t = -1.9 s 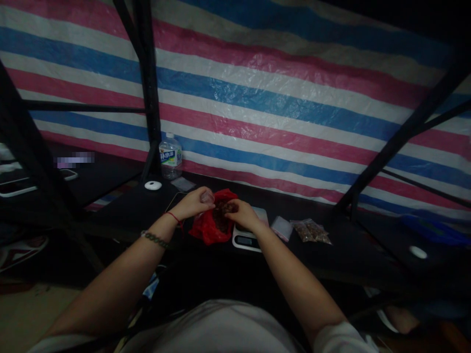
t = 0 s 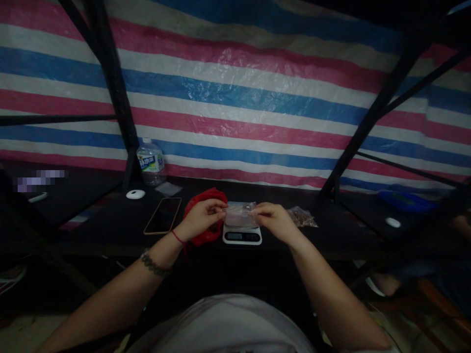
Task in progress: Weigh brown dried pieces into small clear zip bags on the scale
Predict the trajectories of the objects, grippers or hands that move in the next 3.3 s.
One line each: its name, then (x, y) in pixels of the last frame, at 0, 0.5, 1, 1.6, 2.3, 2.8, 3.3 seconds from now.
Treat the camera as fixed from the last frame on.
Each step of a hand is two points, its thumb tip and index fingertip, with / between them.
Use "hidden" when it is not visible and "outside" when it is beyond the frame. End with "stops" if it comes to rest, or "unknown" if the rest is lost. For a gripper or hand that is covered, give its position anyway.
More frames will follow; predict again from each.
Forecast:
small clear zip bag: (240, 216) (239, 214) (232, 229) (194, 195) (192, 198) (192, 197) hidden
left hand: (227, 214)/(227, 209) (225, 210)/(223, 199) (237, 239)/(240, 216) (204, 197)/(200, 191) (200, 198)/(199, 203) (199, 198)/(201, 202) unknown
right hand: (254, 217)/(248, 216) (250, 216)/(244, 207) (234, 234)/(230, 221) (238, 218)/(231, 216) (208, 215)/(202, 211) stops

